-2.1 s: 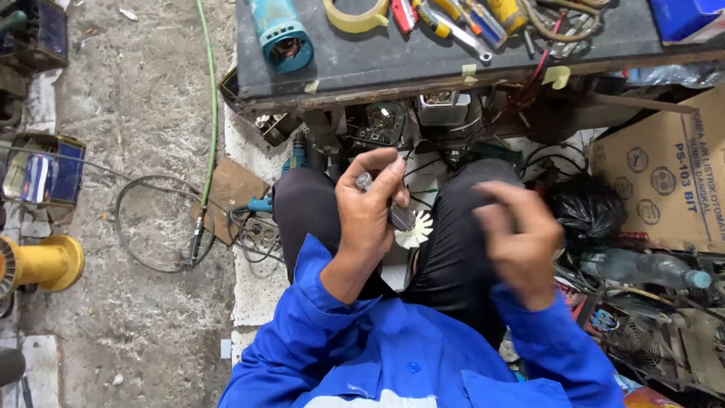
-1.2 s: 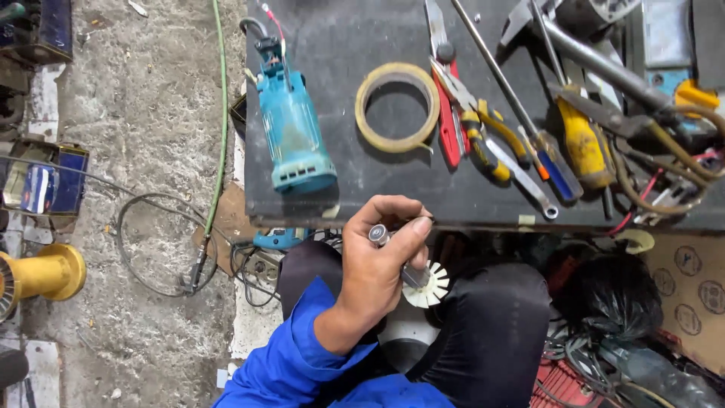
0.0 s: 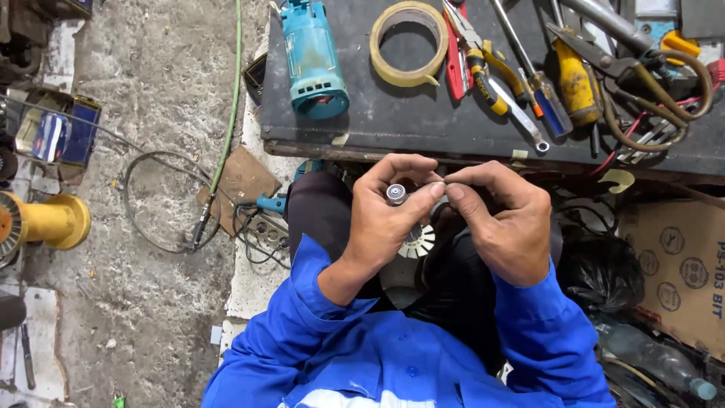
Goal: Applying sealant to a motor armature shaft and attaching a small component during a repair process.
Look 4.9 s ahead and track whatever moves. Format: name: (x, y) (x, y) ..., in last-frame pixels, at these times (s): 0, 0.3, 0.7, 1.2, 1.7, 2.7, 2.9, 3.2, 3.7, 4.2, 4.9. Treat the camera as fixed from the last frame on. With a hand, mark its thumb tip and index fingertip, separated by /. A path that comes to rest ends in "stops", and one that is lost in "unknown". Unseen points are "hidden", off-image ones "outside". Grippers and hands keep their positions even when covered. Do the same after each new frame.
motor armature with white fan: (408, 223) (414, 221) (441, 199) (437, 213) (439, 218) (437, 221) (437, 221) (437, 222) (434, 224) stops
thin black strip: (442, 181) (440, 186) (470, 177) (481, 159) (454, 163) (448, 169) (448, 171) (450, 173) (450, 175) stops
left hand: (443, 186)/(434, 165) (417, 166)/(416, 167) (440, 179)/(439, 143) (434, 183)/(454, 156) (444, 188)/(446, 162) (445, 192)/(446, 176) (448, 193)/(447, 177) (450, 193)/(449, 177) (447, 194)/(447, 180) (447, 196)/(445, 182) (440, 195)/(441, 183)
right hand: (451, 181)/(450, 177) (486, 189)/(477, 191) (495, 192)/(490, 190) (525, 167)/(520, 168) (486, 172)/(480, 172) (469, 177)/(476, 169) (470, 177)/(478, 168) (472, 178)/(478, 170) (467, 186)/(472, 173) (464, 187)/(465, 179) (463, 190)/(467, 179)

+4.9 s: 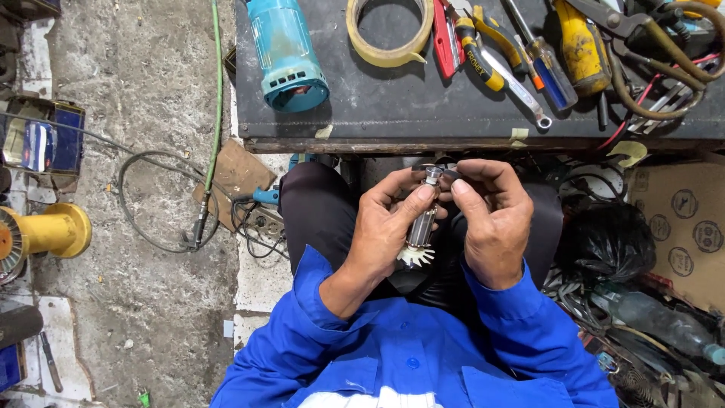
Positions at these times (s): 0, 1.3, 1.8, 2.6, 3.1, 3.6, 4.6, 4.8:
motor armature with white fan: (423, 221) (423, 217) (422, 217) (404, 209) (382, 204) (369, 203) (382, 214) (385, 215)
thin black strip: (437, 169) (433, 163) (432, 164) (408, 155) (383, 149) (369, 149) (388, 162) (390, 161)
left hand: (432, 188)/(433, 174) (426, 185)/(428, 167) (426, 185)/(426, 168) (403, 179)/(404, 165) (379, 171)/(382, 157) (364, 172)/(366, 159) (381, 181)/(383, 171) (384, 181)/(386, 170)
right hand: (456, 181)/(461, 168) (456, 173)/(467, 156) (455, 171)/(467, 154) unknown

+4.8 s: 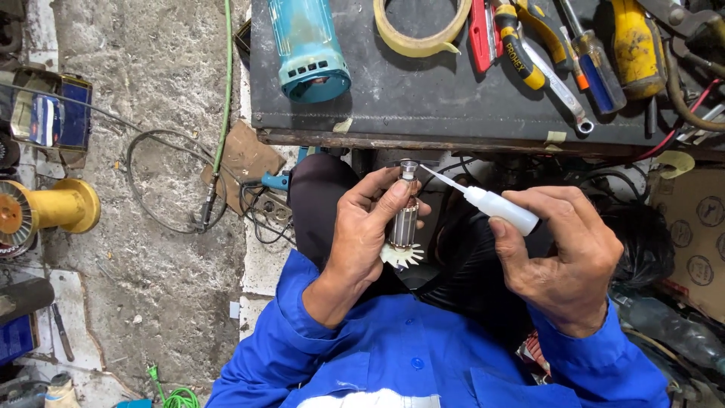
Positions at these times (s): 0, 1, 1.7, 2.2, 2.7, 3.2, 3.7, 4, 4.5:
small white glue bottle with long nozzle: (498, 209) (500, 209) (496, 209) (501, 208) (508, 209) (537, 189) (536, 113) (517, 96) (531, 98)
right hand: (496, 211)/(513, 195) (495, 212)/(511, 196) (490, 213)/(509, 196) (496, 212)/(513, 195) (504, 213)/(523, 197) (537, 202)/(558, 185) (526, 130)/(553, 106) (512, 112)/(533, 94) (512, 112)/(544, 95)

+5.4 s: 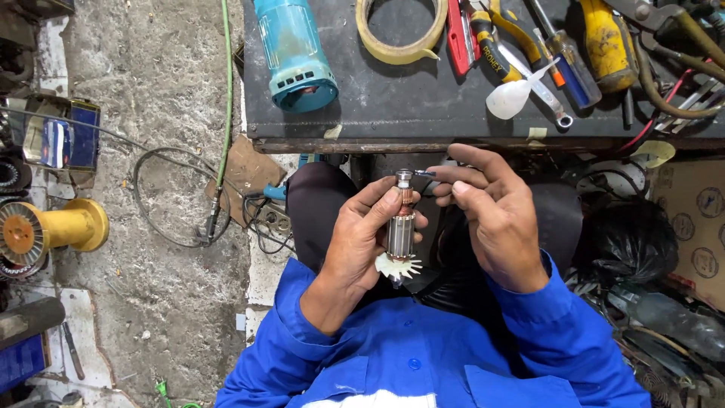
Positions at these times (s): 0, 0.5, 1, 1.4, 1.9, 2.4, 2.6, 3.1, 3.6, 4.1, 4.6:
left hand: (397, 192)/(403, 180) (408, 198)/(411, 185) (411, 200)/(415, 187) (407, 198)/(415, 186) (408, 198)/(410, 185) (411, 197)/(412, 181) stops
right hand: (457, 188)/(451, 151) (455, 194)/(445, 154) (457, 194)/(445, 158) (457, 197)/(442, 161) (456, 197)/(441, 159) (454, 194)/(441, 160) (454, 193)/(442, 161) (448, 186)/(448, 160) (448, 184)/(447, 156) (451, 187)/(443, 160) (450, 189)/(441, 163)

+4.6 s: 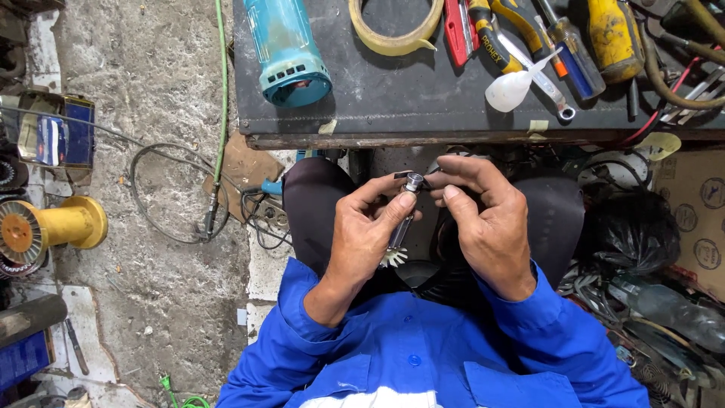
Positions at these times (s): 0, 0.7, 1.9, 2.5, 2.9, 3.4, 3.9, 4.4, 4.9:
motor armature with white fan: (401, 224) (405, 221) (412, 209) (410, 204) stops
right hand: (448, 185)/(439, 158) (431, 184)/(442, 154) (431, 181)/(456, 164) (434, 183)/(452, 177) stops

